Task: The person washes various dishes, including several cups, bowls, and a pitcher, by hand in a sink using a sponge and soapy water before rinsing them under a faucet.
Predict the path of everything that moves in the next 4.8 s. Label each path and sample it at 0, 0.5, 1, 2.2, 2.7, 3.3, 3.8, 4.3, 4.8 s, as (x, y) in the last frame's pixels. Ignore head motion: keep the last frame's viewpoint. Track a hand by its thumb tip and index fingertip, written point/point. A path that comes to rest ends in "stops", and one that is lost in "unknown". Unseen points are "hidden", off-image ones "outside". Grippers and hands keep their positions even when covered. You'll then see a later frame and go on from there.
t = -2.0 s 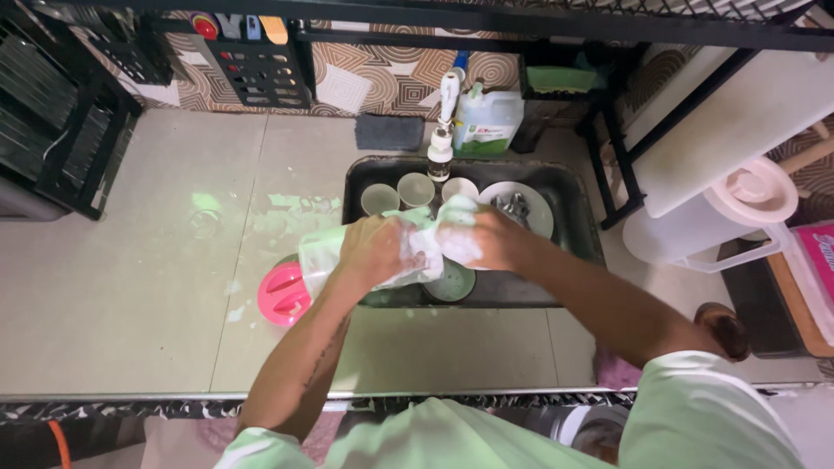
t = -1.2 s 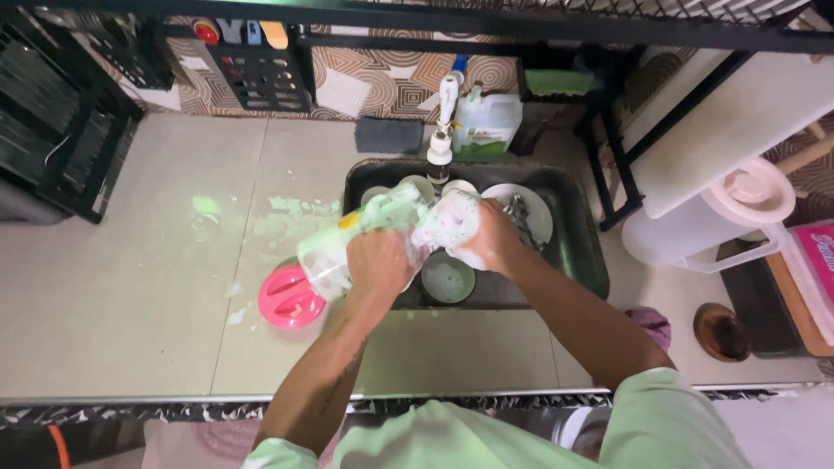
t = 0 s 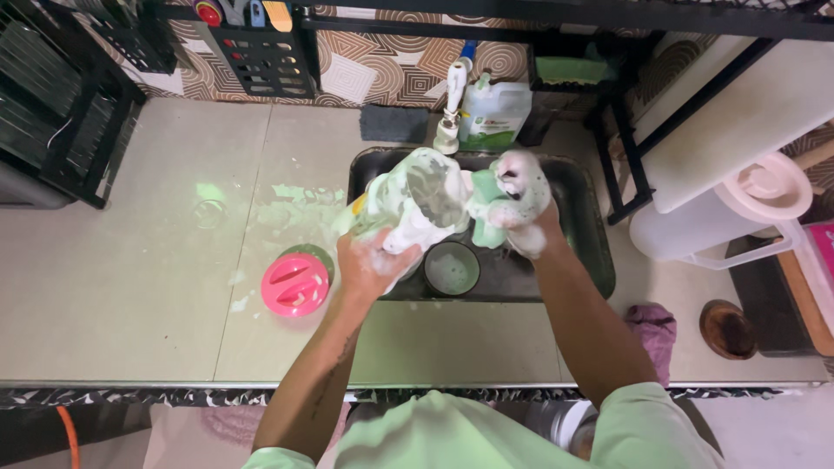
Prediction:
clear plastic pitcher: (407, 208) (411, 213) (397, 211) (384, 244) (368, 202) (390, 235) (384, 202) (436, 249) (426, 214)
green soapy sponge: (490, 206) (456, 217) (452, 203) (465, 226) (466, 221) (473, 222) (479, 220) (482, 203) (451, 237)
left hand: (421, 247)/(402, 224) (431, 256)/(416, 235) (435, 246)/(420, 229) (429, 260)/(418, 233) (426, 235)/(417, 227) (434, 251)/(421, 221) (434, 236)/(422, 224) (446, 221)/(442, 221) (414, 202)/(390, 185)
right hand: (496, 195)/(487, 167) (437, 214)/(425, 192) (439, 212)/(432, 192) (461, 254)/(449, 241) (450, 233)/(450, 215) (461, 242)/(455, 235) (466, 229)/(464, 208) (467, 226)/(466, 209) (441, 226)/(446, 212)

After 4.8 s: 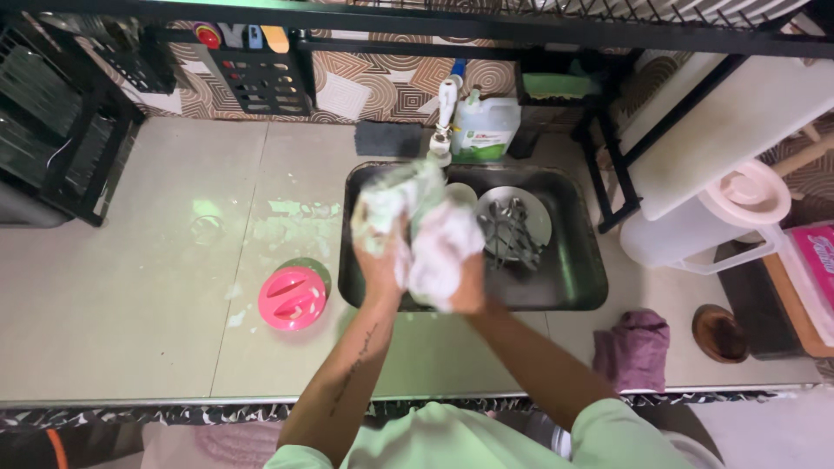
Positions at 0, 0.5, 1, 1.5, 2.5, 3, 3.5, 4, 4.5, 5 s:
clear plastic pitcher: (414, 221) (425, 211) (437, 220) (472, 238) (576, 275) (603, 270) (595, 274) (563, 269) (488, 246) (456, 236)
green soapy sponge: (439, 244) (447, 231) (482, 234) (523, 258) (599, 265) (624, 266) (643, 268) (657, 251) (606, 256) (492, 280)
left hand: (402, 210)/(379, 193) (410, 219)/(407, 208) (405, 220)/(408, 210) (425, 229)/(426, 225) (538, 297)/(524, 278) (575, 290)/(555, 274) (559, 280)/(548, 277) (525, 272)/(524, 265) (448, 229)/(448, 234) (402, 225)/(406, 231)
right hand: (429, 233)/(433, 219) (443, 223)/(451, 200) (474, 225)/(475, 207) (486, 234)/(479, 219) (593, 274)/(597, 260) (616, 273)/(622, 258) (640, 264)/(646, 252) (673, 246)/(666, 242) (614, 243)/(625, 237) (489, 280)/(493, 278)

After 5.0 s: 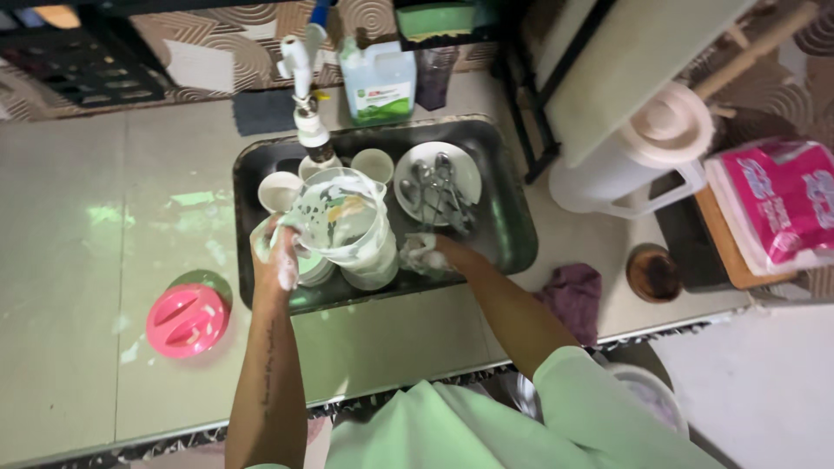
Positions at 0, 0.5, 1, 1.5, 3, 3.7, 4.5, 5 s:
clear plastic pitcher: (349, 225) (417, 232) (466, 225) (447, 214) stops
green soapy sponge: (418, 254) (480, 233) (523, 219) (374, 236) (380, 206) (313, 57) (337, 44) (292, 89)
round pink pitcher lid: (186, 320) (186, 320) (186, 320) (186, 320) (337, 225) (328, 189) (319, 191) (350, 199)
left hand: (294, 222)/(302, 227) (371, 229)/(373, 228) (441, 229)/(435, 226) (310, 269)/(291, 257) (344, 237)/(318, 202) (336, 193)/(293, 169) (326, 190)/(277, 174) (349, 189)/(322, 185)
right hand: (415, 255)/(418, 253) (469, 226)/(473, 235) (535, 193)/(527, 209) (378, 214)/(366, 208) (356, 217)/(355, 193) (293, 76)/(302, 46) (312, 52)/(311, 40) (283, 100)/(294, 67)

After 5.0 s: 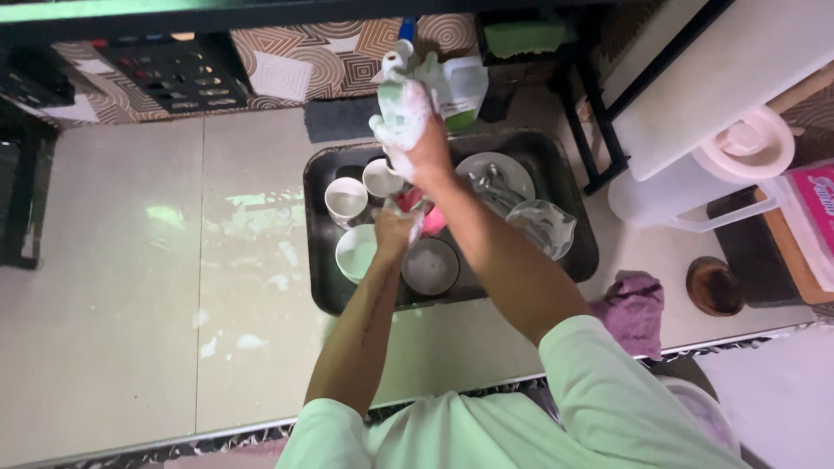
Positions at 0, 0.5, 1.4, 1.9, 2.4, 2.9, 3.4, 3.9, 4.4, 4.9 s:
green soapy sponge: (397, 107) (423, 213) (425, 228) (445, 260) (445, 216) (454, 219) (426, 239) (421, 236) (419, 247) (446, 227)
round pink pitcher lid: (424, 211) (394, 222) (412, 248) (413, 247) (399, 241) (398, 245) (400, 242) (402, 237) (388, 227) (404, 235)
left hand: (427, 202)/(398, 195) (361, 206)/(403, 198) (393, 226)/(425, 224) (415, 251)/(408, 203) (356, 225)/(406, 215) (357, 220)/(403, 204) (372, 215)/(408, 204) (377, 211)/(410, 204) (379, 208)/(377, 202) (391, 217)/(399, 218)
right hand: (389, 117)/(402, 86) (417, 225)/(421, 202) (416, 239)/(407, 228) (428, 250)/(426, 245) (441, 232)/(437, 214) (448, 239)/(441, 223) (424, 264)/(409, 254) (408, 247)/(415, 234) (407, 249)/(406, 235) (440, 234)/(431, 224)

